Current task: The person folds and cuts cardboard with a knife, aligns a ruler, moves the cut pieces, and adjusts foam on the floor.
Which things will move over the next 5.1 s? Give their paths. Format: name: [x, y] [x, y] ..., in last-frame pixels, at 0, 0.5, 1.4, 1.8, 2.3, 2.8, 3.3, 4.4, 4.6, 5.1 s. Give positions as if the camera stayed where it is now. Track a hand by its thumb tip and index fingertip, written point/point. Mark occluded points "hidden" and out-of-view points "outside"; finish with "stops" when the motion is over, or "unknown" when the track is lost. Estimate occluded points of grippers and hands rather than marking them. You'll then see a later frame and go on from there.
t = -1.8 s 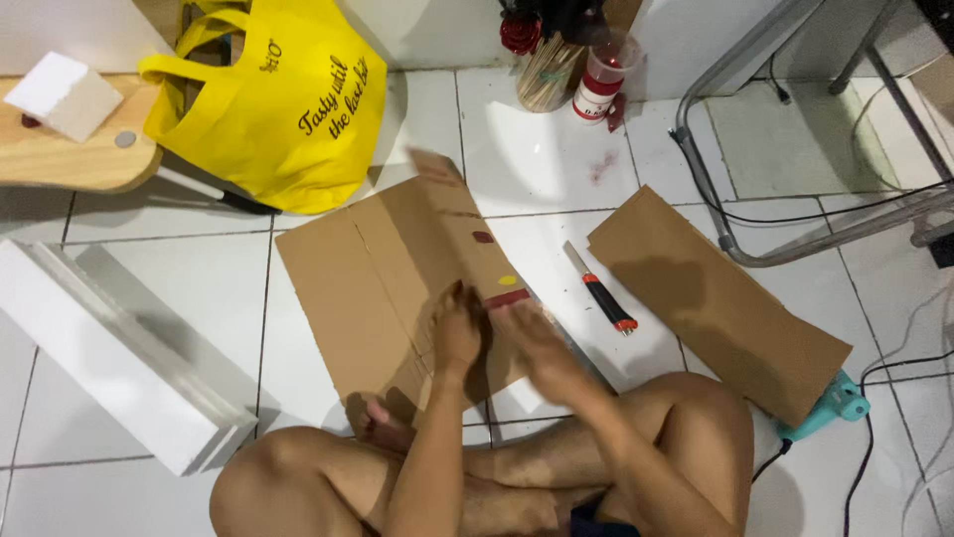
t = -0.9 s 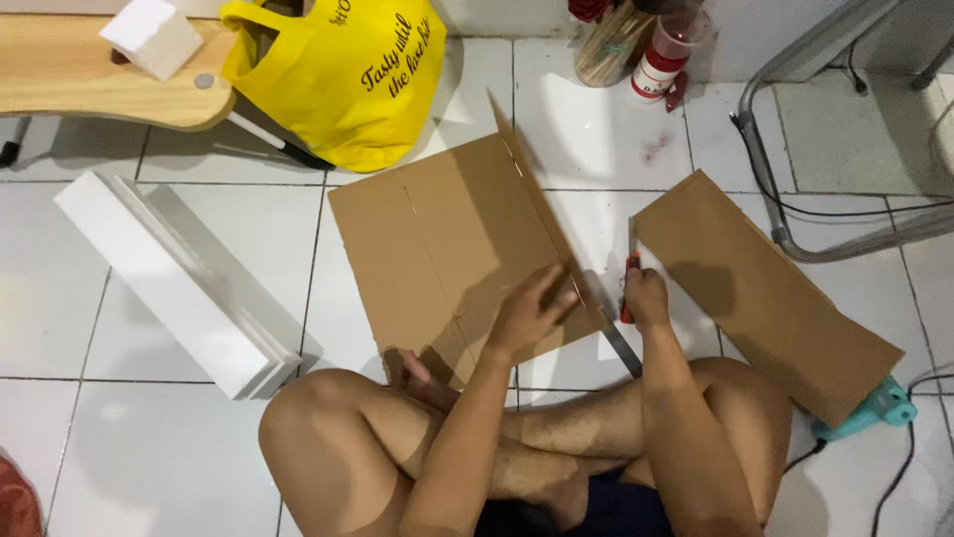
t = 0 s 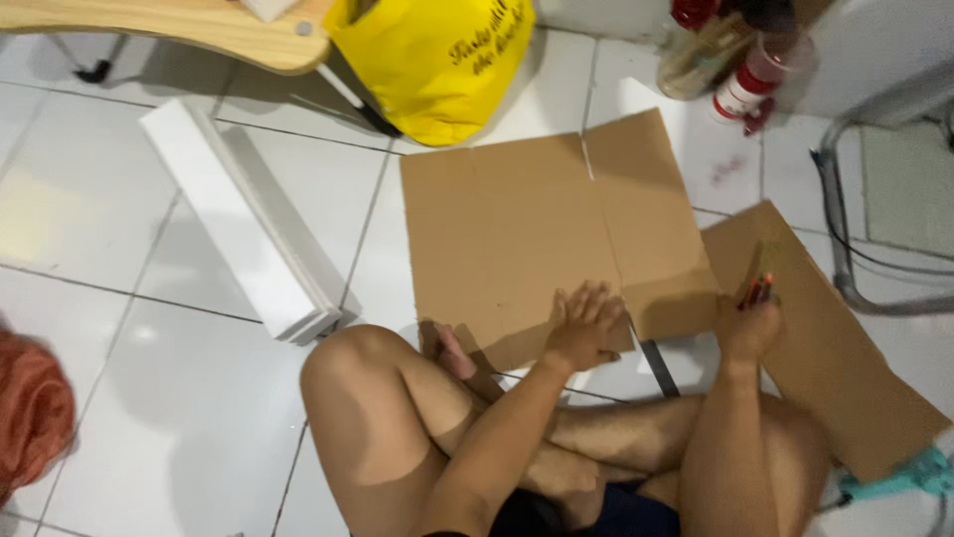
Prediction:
large brown cardboard sheet: [537, 246] [537, 239] [529, 238] [534, 236] [495, 241] [467, 240] [472, 244] [460, 242] stops
orange and black utility knife: [757, 289] [734, 306] [735, 312] [735, 312] [735, 312] [716, 312] [679, 285] [596, 279] [592, 271] [585, 254]
left hand: [620, 359]/[622, 300] [617, 351]/[599, 283] [590, 311]/[559, 268] [587, 292]/[562, 263] [547, 277]/[541, 287] [529, 271]/[510, 276] [534, 273]/[532, 288] [555, 273]/[540, 238] stops
right hand: [731, 294]/[749, 305] [734, 292]/[730, 296] [676, 291]/[701, 280] [680, 293]/[687, 303] [671, 296]/[682, 288] [704, 309]/[723, 310] [668, 289]/[663, 300] [595, 290]/[599, 284] [594, 286]/[593, 273] [581, 268]/[582, 261]

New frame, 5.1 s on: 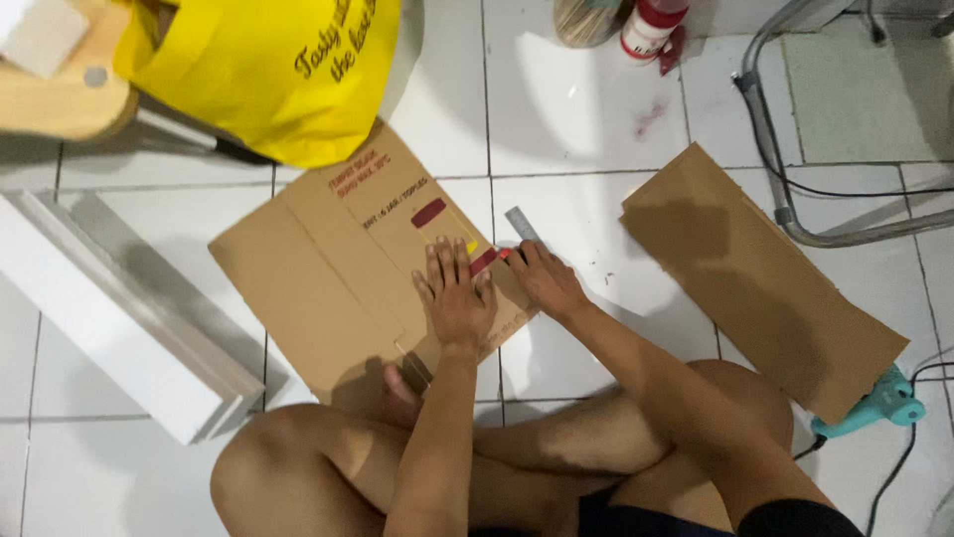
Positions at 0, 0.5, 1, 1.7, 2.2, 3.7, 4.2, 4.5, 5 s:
large brown cardboard sheet: [373, 272] [393, 275] [396, 274] [396, 274] [397, 279] [408, 282] [458, 263] [471, 262] [522, 255]
orange and black utility knife: [513, 258] [530, 276] [487, 209] [460, 136] [611, 307] stops
cardboard strip with jar print: hidden hidden hidden hidden [469, 239] [777, 265] stops
left hand: [486, 274]/[459, 241] [505, 293]/[479, 253] [504, 292]/[481, 256] [502, 292]/[480, 254] [490, 287]/[438, 271] [418, 325]/[352, 285] [427, 294]/[378, 274] [411, 291]/[343, 286] [461, 271]/[433, 243]
right hand: [513, 273]/[513, 263] [518, 257]/[526, 267] [497, 234]/[499, 222] [493, 179]/[500, 169] [499, 276]/[518, 258] [559, 275]/[570, 252] [613, 263]/[625, 259] [572, 275]/[593, 263] [590, 263]/[591, 245]

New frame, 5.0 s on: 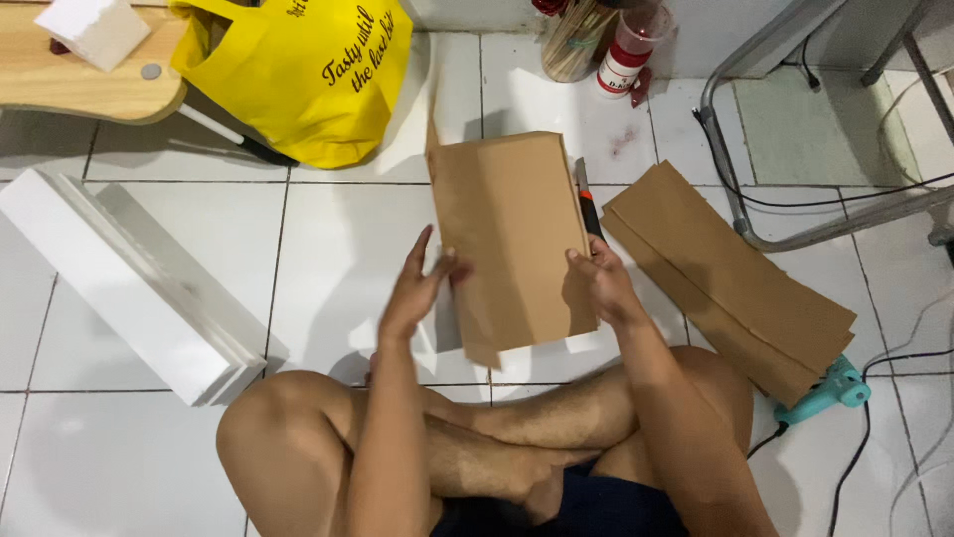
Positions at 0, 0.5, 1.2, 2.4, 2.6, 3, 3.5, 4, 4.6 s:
large brown cardboard sheet: [510, 242] [440, 246] [493, 177] [450, 220] stops
orange and black utility knife: [587, 206] [587, 206] [587, 206] [599, 259] [604, 307] [548, 299] [532, 272] [524, 240] [516, 151]
left hand: [456, 245]/[431, 227] [430, 250]/[431, 249] [501, 252]/[472, 211] [465, 265]/[471, 259] [462, 254]/[471, 251] [468, 260]/[473, 253] [485, 259]/[474, 228] stops
right hand: [570, 255]/[571, 240] [572, 249]/[599, 216] [551, 243]/[547, 234] [600, 282]/[605, 283] [605, 318]/[619, 324] [534, 313]/[537, 302] [539, 295]/[536, 274] [527, 264]/[524, 247] [518, 172]/[521, 151]

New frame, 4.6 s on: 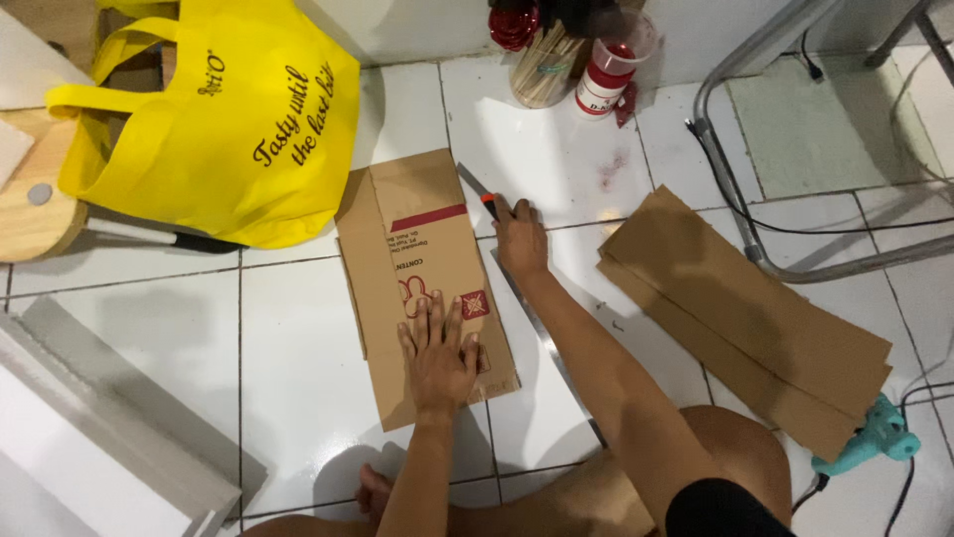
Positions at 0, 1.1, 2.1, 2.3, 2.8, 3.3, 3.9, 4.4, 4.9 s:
large brown cardboard sheet: [425, 291] [422, 317] [452, 339] [451, 345] [451, 345] [461, 352] [468, 356] stops
orange and black utility knife: [492, 204] [520, 235] [520, 235] [520, 235] [520, 235] [520, 235] [520, 235] [516, 232] [534, 234]
steel ruler: [549, 346] hidden [548, 350] [548, 358] [555, 315] [482, 357] [470, 374] [465, 376] [468, 354]
cardboard strip with flower logo: hidden [728, 235] [744, 297] stops
left hand: [475, 336]/[458, 300] [433, 370]/[388, 370] [434, 391]/[407, 361] [458, 386]/[425, 352] [465, 391]/[432, 358] [474, 399]/[449, 359] [459, 429]/[462, 376] [469, 355]/[440, 293] [477, 349]/[438, 276]
right hand: [497, 220]/[498, 195] [809, 318]/[797, 296] [554, 337]/[566, 331] [549, 358]/[567, 345] [573, 318]/[575, 303] [489, 336]/[484, 317] [486, 362]/[474, 343] [532, 277]/[531, 240] [544, 254]/[539, 230]

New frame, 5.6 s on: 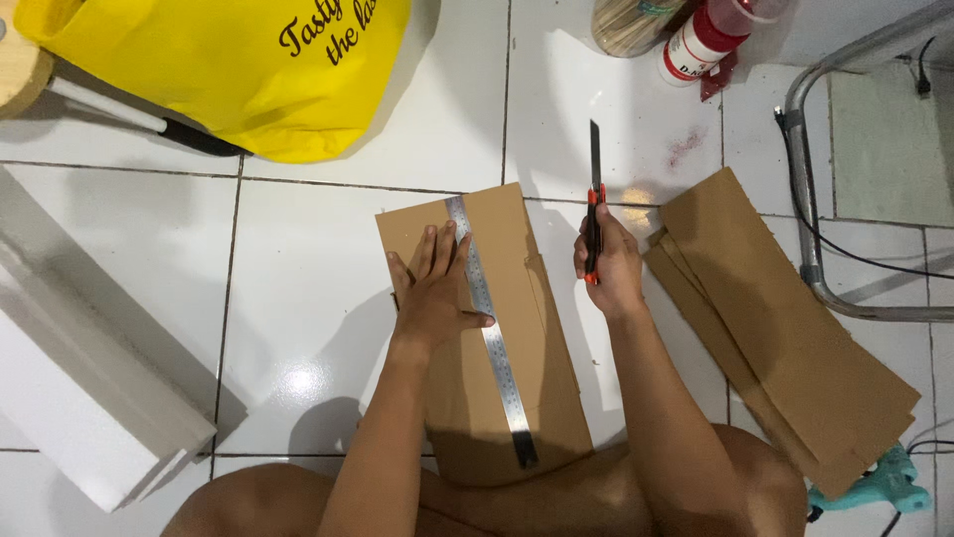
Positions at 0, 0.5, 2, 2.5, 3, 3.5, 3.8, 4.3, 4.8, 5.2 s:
large brown cardboard sheet: [483, 336] [483, 336] [483, 336] [483, 336] [481, 321] [499, 365] [515, 337] [463, 286] [445, 337] [446, 338]
orange and black utility knife: [595, 216] [571, 265] [535, 303] [546, 316] [503, 355] [588, 316] [640, 310] [571, 306] [519, 336] [559, 314]
steel ruler: [492, 333] [490, 330] [488, 329] [478, 356] [471, 351] [557, 320] [594, 277] [510, 283] [467, 344] [470, 346]
left hand: [495, 323]/[467, 235] [498, 326]/[465, 234] [495, 332]/[465, 233] [478, 357]/[433, 277] [432, 352]/[395, 328] [518, 444]/[479, 388] [516, 410]/[491, 330] [439, 349]/[433, 270] [466, 347]/[427, 294] [488, 359]/[449, 285]
right hand: [603, 204]/[582, 227] [577, 267]/[556, 256] [559, 304]/[538, 296] [555, 335]/[550, 326] [504, 391]/[512, 376] [566, 346]/[568, 344] [600, 324]/[618, 325] [544, 329]/[550, 325] [500, 356]/[504, 360] [534, 329]/[536, 331]

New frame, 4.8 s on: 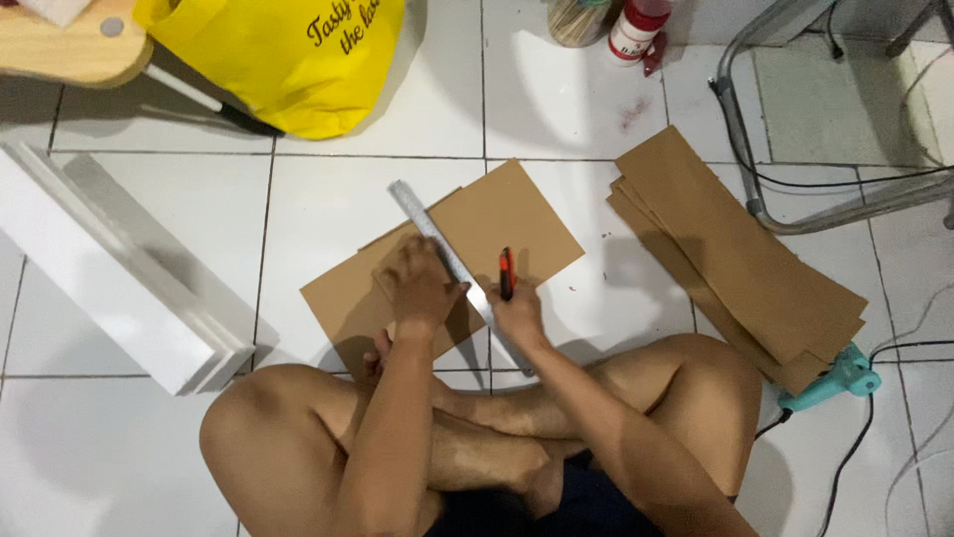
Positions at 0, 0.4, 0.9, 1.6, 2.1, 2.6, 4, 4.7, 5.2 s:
orange and black utility knife: [507, 274] [543, 262] [547, 262] [558, 257] [555, 258] [590, 239] [449, 232] [491, 297] [524, 341]
left hand: [461, 280]/[427, 237] [479, 284]/[444, 226] [485, 288]/[445, 224] [486, 287]/[441, 224] [484, 293]/[437, 225] stops
right hand: [491, 290]/[495, 293] [521, 274]/[524, 276] [524, 274]/[525, 279] [532, 267]/[532, 273] [530, 266]/[531, 272] [575, 230]/[578, 237] [455, 238]/[446, 218] [491, 301]/[477, 280] [537, 359]/[525, 329]

